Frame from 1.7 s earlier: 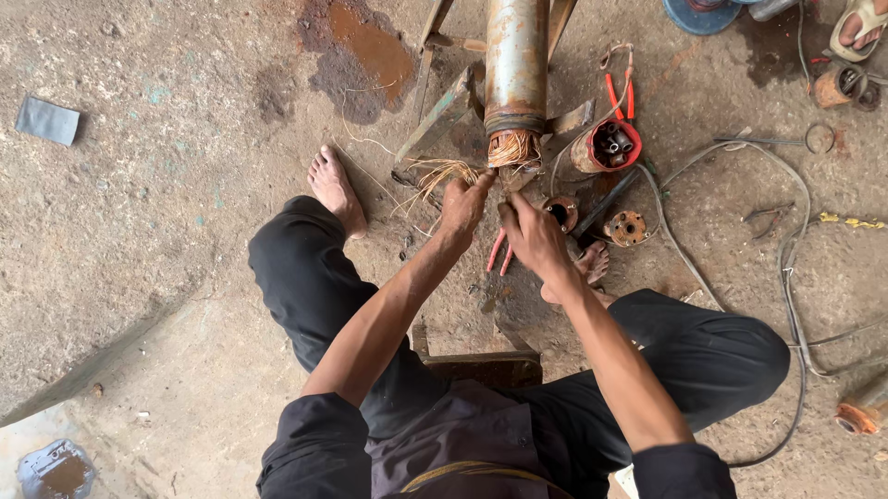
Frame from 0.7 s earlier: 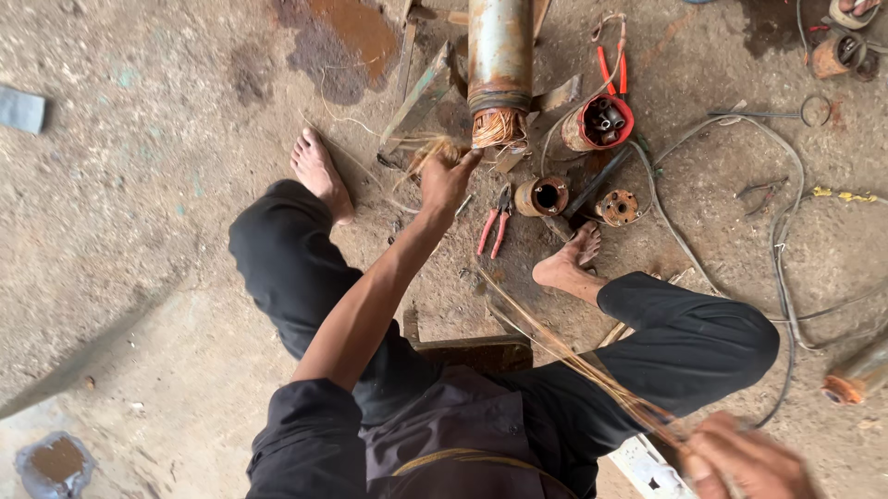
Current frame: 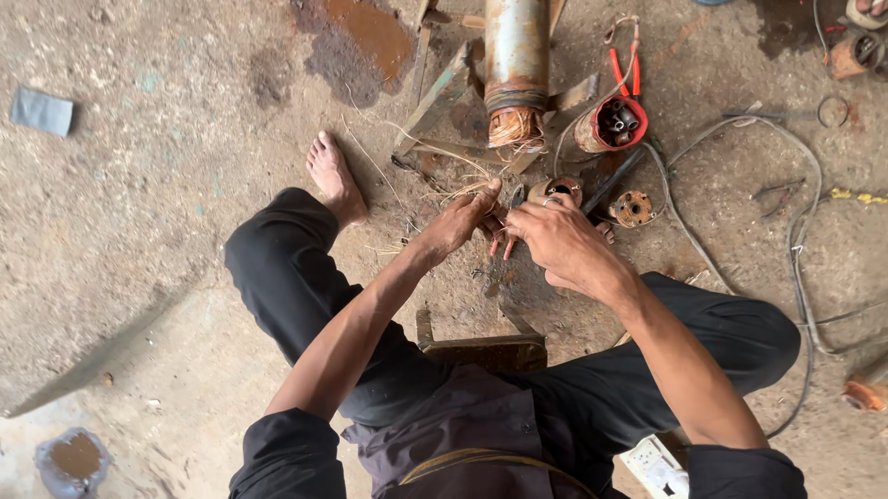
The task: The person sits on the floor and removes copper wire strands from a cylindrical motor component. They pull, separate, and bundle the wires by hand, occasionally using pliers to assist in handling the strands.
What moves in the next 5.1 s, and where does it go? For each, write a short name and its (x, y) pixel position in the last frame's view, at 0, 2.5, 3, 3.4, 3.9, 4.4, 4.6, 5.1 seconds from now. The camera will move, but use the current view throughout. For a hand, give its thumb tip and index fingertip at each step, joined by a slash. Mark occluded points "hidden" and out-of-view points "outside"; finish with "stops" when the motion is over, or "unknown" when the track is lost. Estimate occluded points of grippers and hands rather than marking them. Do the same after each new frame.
bundle of copper wire: (469, 189) hidden (448, 156) (449, 151) stops
copper wire loop: hidden hidden hidden (520, 166) (519, 187) (520, 195) (518, 191) (509, 226)
left hand: (489, 186)/(501, 225) (485, 177)/(488, 188) (475, 172)/(476, 178) (497, 172)/(494, 165) (500, 165)/(496, 161) (498, 170)/(493, 171) (513, 174)/(501, 164) (495, 166)/(489, 168)

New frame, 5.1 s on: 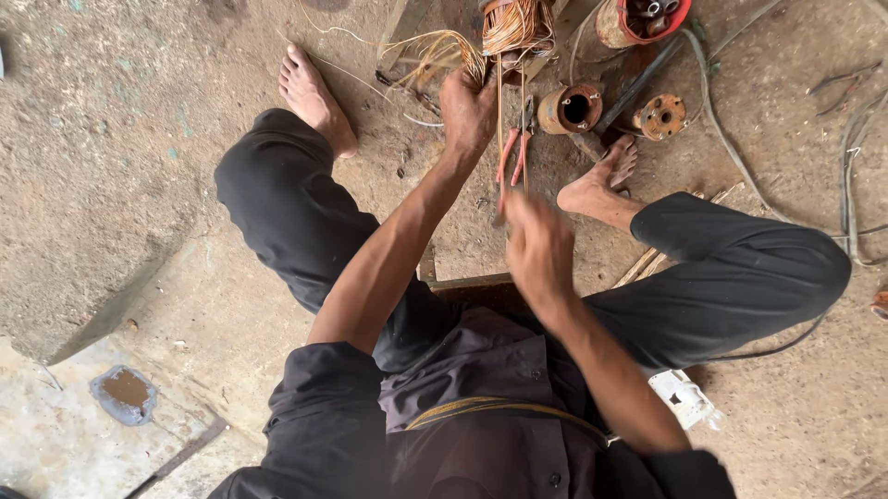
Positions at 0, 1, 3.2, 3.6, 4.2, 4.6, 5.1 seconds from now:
bundle of copper wire: (447, 50) (441, 93) (407, 95) (398, 75) (391, 64) stops
copper wire loop: (511, 139) (600, 272) hidden hidden hidden hidden hidden
copper wire loop: hidden hidden hidden hidden (460, 70) (457, 138) (542, 322)
left hand: (498, 72)/(491, 75) (473, 107)/(500, 162) (465, 101)/(464, 101) (464, 88)/(455, 85) (434, 77)/(431, 64) (430, 74)/(429, 66) (440, 71)/(438, 77)
right hand: (529, 202)/(511, 193) (663, 293)/(624, 277) unknown

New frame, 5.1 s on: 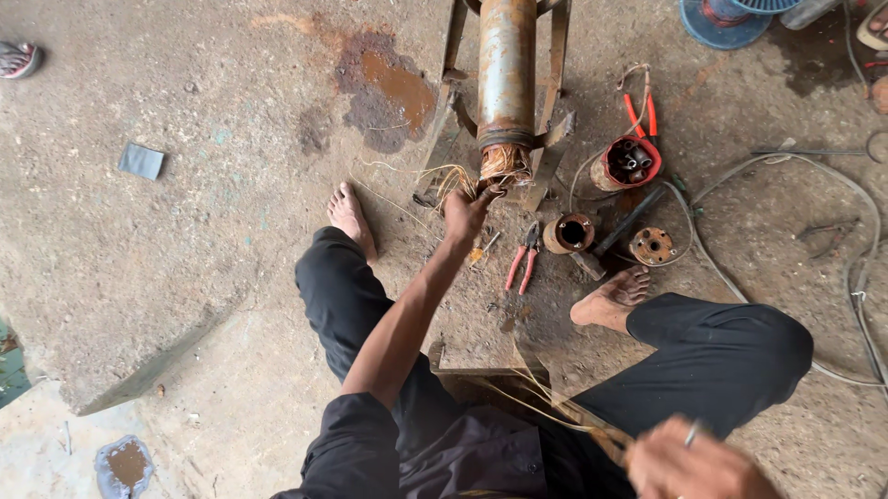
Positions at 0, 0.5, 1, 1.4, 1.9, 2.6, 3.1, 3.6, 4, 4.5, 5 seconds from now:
bundle of copper wire: (455, 180) (458, 212) (466, 215) (400, 186) (425, 192) (448, 200) (468, 182) (469, 183) (465, 188) (276, 76) (385, 121)
copper wire loop: (569, 413) (505, 250) hidden hidden hidden hidden hidden hidden hidden hidden hidden
copper wire loop: hidden hidden hidden hidden hidden (509, 192) (507, 197) (531, 261) (605, 382) hidden hidden
left hand: (491, 192)/(488, 196) (487, 229)/(494, 246) (476, 219)/(476, 235) (423, 179)/(438, 185) (432, 179)/(450, 187) (491, 208)/(487, 204) (495, 200)/(490, 200) (500, 197)/(495, 204) (489, 199)/(483, 208) (318, 12)/(338, 16) (376, 34)/(388, 41)
right hand: (630, 462)/(626, 451) (529, 257)/(521, 255) (517, 224)/(518, 213) (515, 196)/(518, 186) (515, 186)/(519, 180) (515, 205)/(521, 203) (509, 214)/(510, 220) (544, 341)/(553, 353) (668, 435)/(675, 450) (728, 212)/(739, 228) unknown

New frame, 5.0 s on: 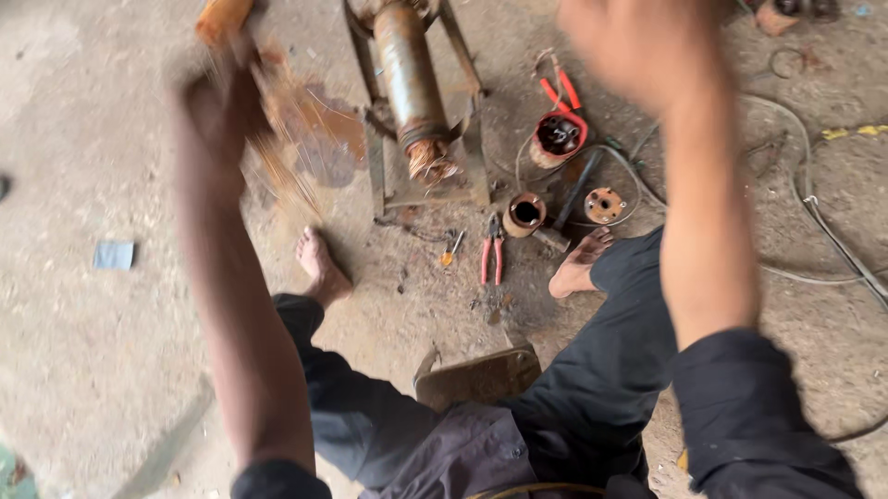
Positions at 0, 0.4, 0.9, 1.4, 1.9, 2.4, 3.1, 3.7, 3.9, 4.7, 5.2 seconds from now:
bundle of copper wire: (277, 146) (374, 232) (423, 236) (426, 241) (431, 254) (475, 312) (427, 282) (430, 267) (432, 270) (429, 207) (429, 205)
left hand: (238, 69)/(262, 73) (383, 237)/(396, 250) (437, 247)/(440, 273) (441, 256)/(444, 275) (450, 270)/(458, 278) (487, 328)/(489, 342) (414, 289)/(428, 298) (448, 271)/(449, 293) (446, 262)/(452, 277) (448, 203)/(449, 207) (447, 205)/(449, 210)

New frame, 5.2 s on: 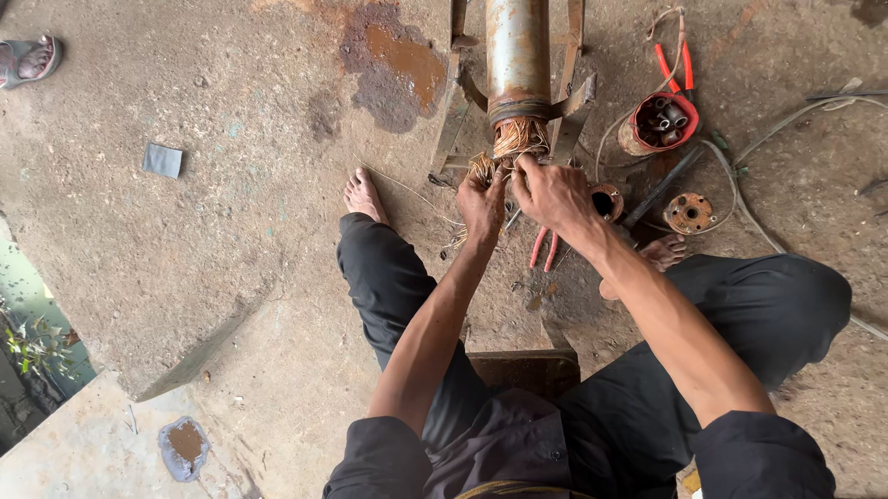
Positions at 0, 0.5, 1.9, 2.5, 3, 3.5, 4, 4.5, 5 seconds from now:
bundle of copper wire: (480, 168) (481, 167) (490, 193) (491, 241) (470, 255) (496, 256) (494, 216) (515, 179) (552, 201)
copper wire loop: (513, 166) (519, 191) (533, 218) (540, 190) (561, 210) (527, 267) (560, 235) (575, 248) (586, 252)
left hand: (501, 171)/(501, 176) (501, 168)/(503, 175) (517, 193)/(518, 204) (517, 248)/(511, 256) (538, 244)/(534, 244) (566, 233)/(557, 242) (539, 220)/(538, 214) (558, 175)/(555, 183) (568, 163)/(575, 180)
right hand: (517, 174)/(523, 172) (523, 213)/(523, 211) (543, 285)/(569, 249) (532, 212)/(519, 211) (648, 157)/(656, 139) (527, 244)/(530, 215) (585, 296)/(598, 262) (595, 343)/(596, 330) (591, 346)/(591, 330)

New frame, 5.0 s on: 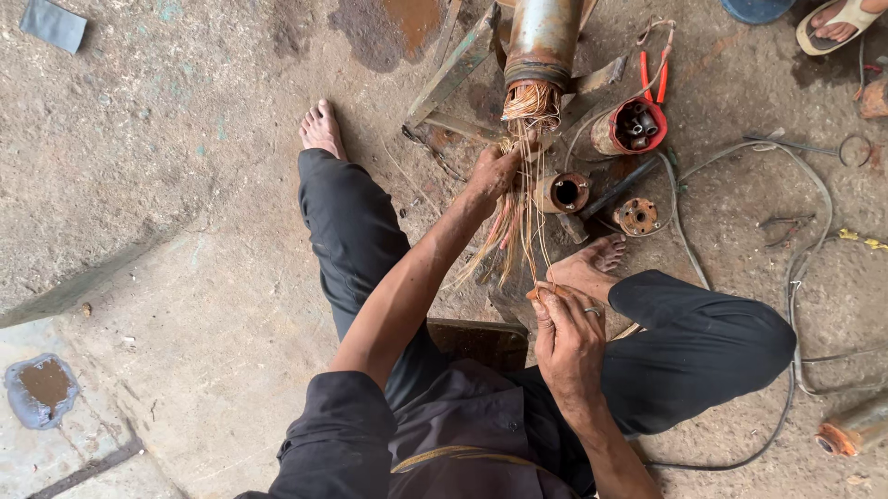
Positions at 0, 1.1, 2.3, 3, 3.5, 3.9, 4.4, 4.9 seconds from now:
bundle of copper wire: (505, 173) (500, 154) (476, 195) (451, 163) (449, 162) (447, 159) (445, 156) (436, 159)
copper wire loop: (536, 222) (549, 282) (514, 199) hidden hidden hidden hidden hidden
left hand: (528, 139)/(528, 157) (525, 131)/(533, 131) (496, 163)/(512, 218) (477, 151)/(499, 194) (475, 150)/(496, 189) (474, 151)/(494, 188) (468, 146)/(490, 182) (454, 141)/(478, 174)
right hand: (536, 303)/(536, 289) (603, 417)/(592, 399) (531, 216)/(523, 199) (511, 154)/(520, 118) (512, 147)/(524, 136) (517, 142)/(522, 146) (522, 169)/(521, 158) (502, 154)/(508, 159)

